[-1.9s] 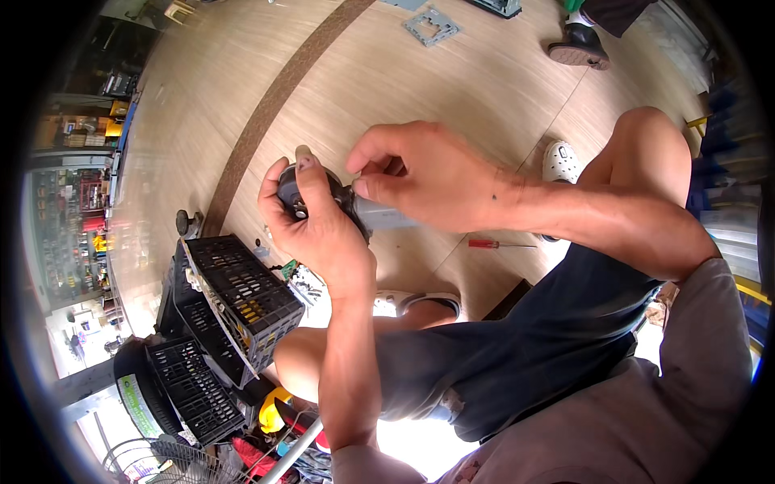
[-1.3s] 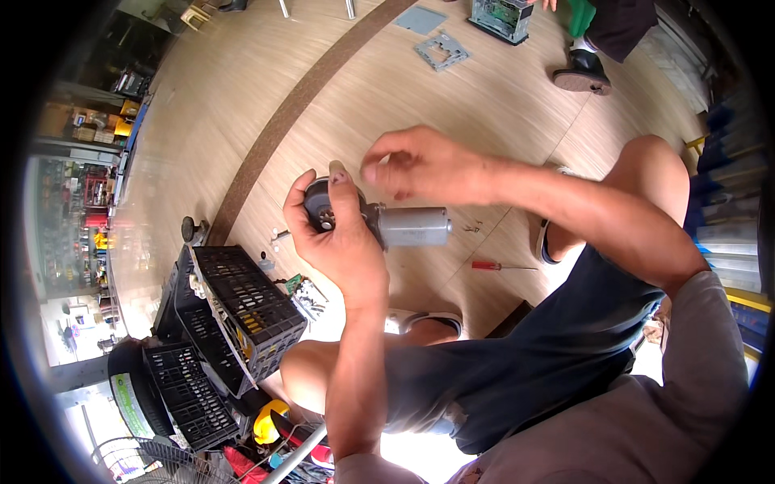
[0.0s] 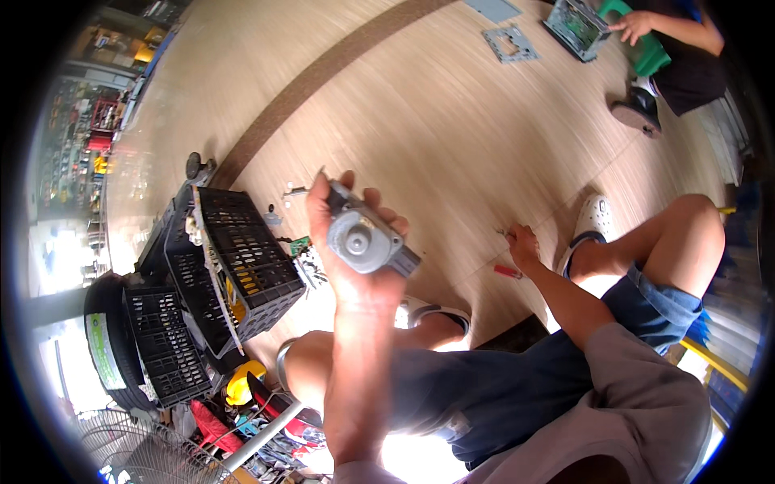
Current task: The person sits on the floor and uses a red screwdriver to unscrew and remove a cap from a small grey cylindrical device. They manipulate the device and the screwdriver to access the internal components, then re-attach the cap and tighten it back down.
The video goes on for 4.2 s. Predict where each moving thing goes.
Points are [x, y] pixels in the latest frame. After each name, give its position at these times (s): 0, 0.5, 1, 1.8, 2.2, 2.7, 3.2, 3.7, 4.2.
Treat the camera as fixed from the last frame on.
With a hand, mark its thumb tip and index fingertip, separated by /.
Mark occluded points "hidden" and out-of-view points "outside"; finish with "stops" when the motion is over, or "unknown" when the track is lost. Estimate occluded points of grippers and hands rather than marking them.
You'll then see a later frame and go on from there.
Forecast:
grey cylindrical motor with black gear housing: [362, 238] [364, 223] [354, 214] [403, 190] [403, 194] [413, 203] [415, 200] [415, 197] [423, 195]
left hand: [315, 185]/[352, 177] [321, 173]/[358, 171] [295, 169]/[335, 162] [344, 139]/[385, 139] [336, 149]/[371, 152] [332, 157]/[364, 156] [337, 155]/[367, 155] [344, 156]/[371, 149] [351, 152]/[375, 151]
right hand: [507, 235]/[510, 233] [505, 234]/[508, 230] [495, 191]/[494, 188] [463, 203]/[452, 189] [459, 216]/[449, 205] [466, 218]/[455, 210] [470, 218]/[472, 212] [464, 220]/[464, 208] [471, 218]/[468, 206]

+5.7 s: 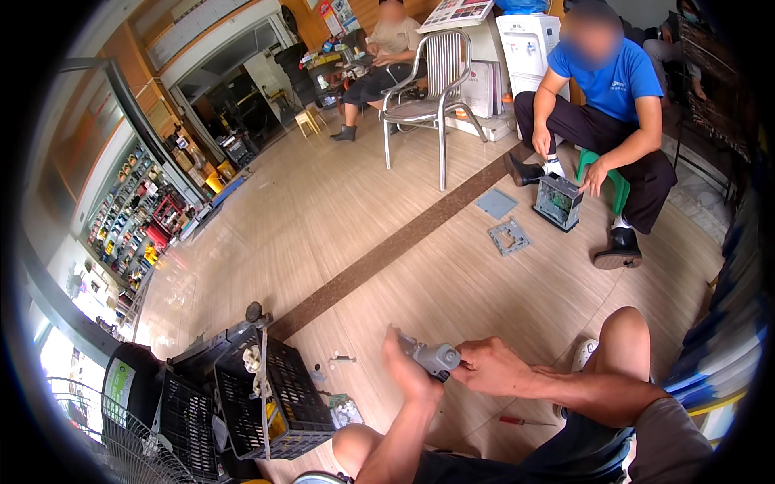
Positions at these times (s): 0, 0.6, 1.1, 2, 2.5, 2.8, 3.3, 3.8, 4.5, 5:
grey cylindrical motor with black gear housing: [431, 357] [432, 356] [431, 357] [376, 376] [336, 394] [331, 403] [323, 413] [326, 407] [341, 401] [365, 385]
left hand: [390, 329]/[402, 331] [387, 329]/[401, 332] [388, 328]/[401, 331] [336, 352]/[354, 354] [297, 366]/[319, 366] [307, 375]/[328, 374] [303, 383]/[324, 380] [313, 375]/[339, 370] [331, 367]/[357, 362] [343, 355]/[363, 358]
right hand: [454, 367]/[457, 361] [453, 366]/[453, 357] [453, 365]/[457, 360] [484, 401]/[491, 394] [504, 411]/[512, 393] [514, 408]/[519, 401] [517, 396]/[520, 396] [513, 396]/[515, 394] [508, 394]/[507, 391] [510, 371]/[512, 370]

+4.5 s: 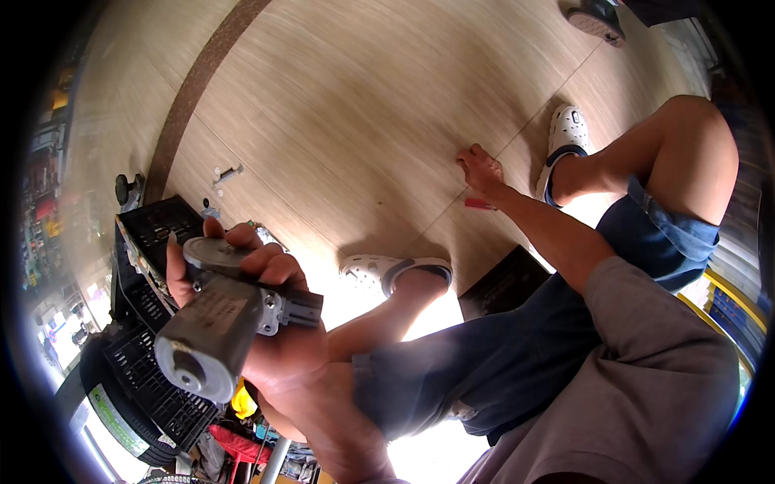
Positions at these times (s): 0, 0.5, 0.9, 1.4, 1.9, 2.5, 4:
grey cylindrical motor with black gear housing: [224, 321] [243, 262] [260, 203] [290, 162] [310, 115] [320, 104] [316, 104]
small metal screw: hidden hidden outside [358, 189] [357, 167] [358, 154] [358, 141]
left hand: [169, 260]/[208, 216] [172, 224]/[211, 203] [169, 195]/[208, 179] [175, 153]/[240, 111] [185, 140]/[243, 108] [180, 152]/[241, 113] [162, 154]/[215, 122]
right hand: [461, 163]/[459, 159] [463, 133]/[464, 130] outside [420, 193]/[394, 169] [398, 162]/[388, 137] [396, 144]/[399, 122] [399, 144]/[389, 120]

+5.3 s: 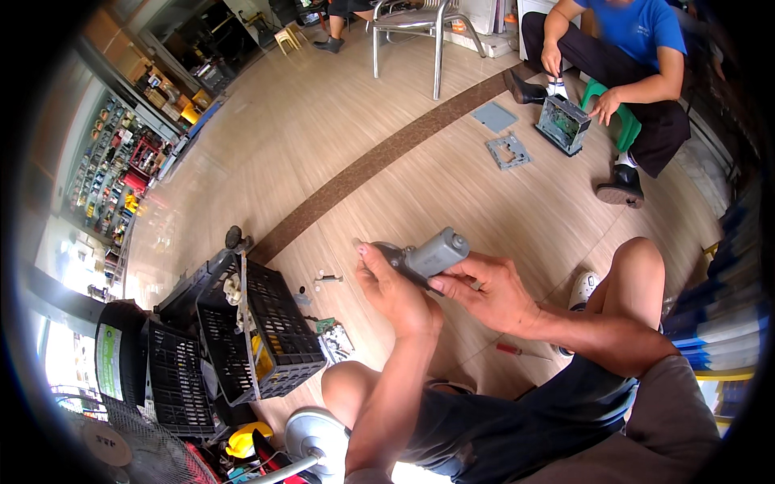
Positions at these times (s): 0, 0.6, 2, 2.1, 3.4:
grey cylindrical motor with black gear housing: [423, 260] [376, 288] [412, 266] [415, 265] [427, 266]
red-handled screwdriver: [518, 351] [518, 351] [547, 247] [549, 233] [539, 241]
left hand: [359, 246]/[379, 249] [322, 266]/[355, 265] [364, 244]/[394, 253] [365, 245]/[394, 252] [374, 232]/[400, 238]
right hand: [439, 281]/[445, 274] [497, 315]/[500, 301] [546, 209]/[529, 173] [534, 225]/[520, 174] [561, 249]/[574, 182]

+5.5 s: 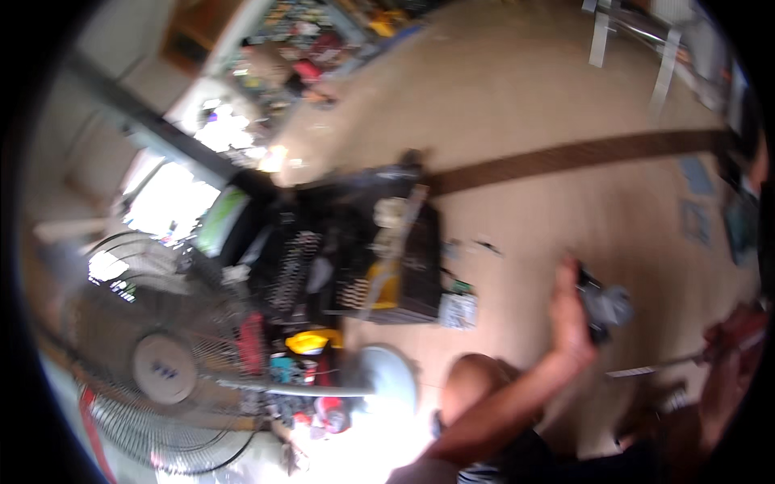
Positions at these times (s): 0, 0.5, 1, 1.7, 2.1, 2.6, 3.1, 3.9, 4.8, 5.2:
grey cylindrical motor with black gear housing: [602, 304] [599, 319] [598, 322] [604, 323] [605, 323] [611, 329] [611, 330] [611, 325] [603, 319] [598, 321]
red-handled screwdriver: hidden [695, 405] [683, 398] [679, 389] [679, 391] [692, 381] [686, 381] [669, 397] [665, 377] [654, 384]
left hand: [562, 261]/[580, 270] [585, 264]/[595, 278] [589, 266]/[591, 277] [594, 265]/[592, 276] [595, 266]/[594, 278] [604, 270]/[604, 282] [605, 272]/[603, 284] [599, 270]/[594, 283] [592, 272]/[590, 277] [584, 272]/[582, 279]

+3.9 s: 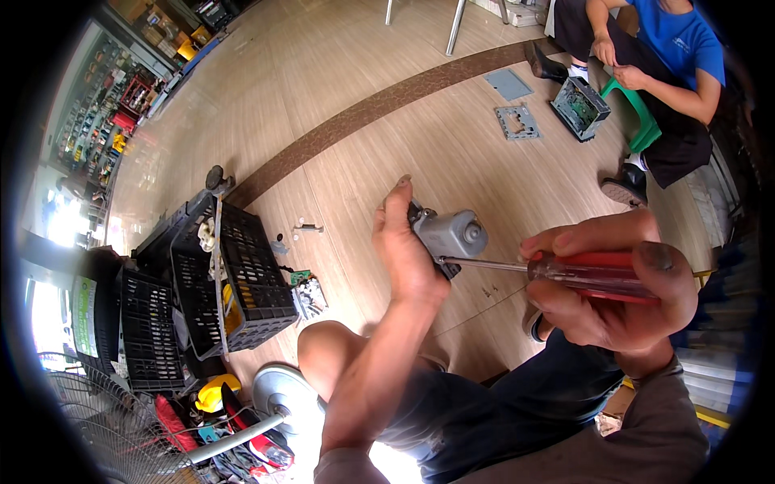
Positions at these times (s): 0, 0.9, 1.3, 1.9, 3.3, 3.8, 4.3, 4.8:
grey cylindrical motor with black gear housing: [444, 235] [434, 234] [429, 238] [422, 236] [387, 252] [383, 247] stops
red-handled screwdriver: [551, 270] [533, 253] [522, 268] [511, 273] [462, 262] [461, 267] [465, 270] [465, 274]
left hand: [401, 183]/[405, 200] [396, 189]/[400, 198] [385, 192]/[390, 202] [379, 192]/[381, 200] [343, 213]/[348, 223] [337, 208]/[342, 218] [340, 208]/[339, 215] [336, 206]/[336, 214]
right hand: [548, 298]/[643, 233] [548, 275]/[572, 231] [531, 286]/[553, 243] [530, 300]/[548, 273] [486, 267]/[492, 244] [493, 273]/[501, 276] [491, 276]/[506, 267] [491, 279]/[509, 255]

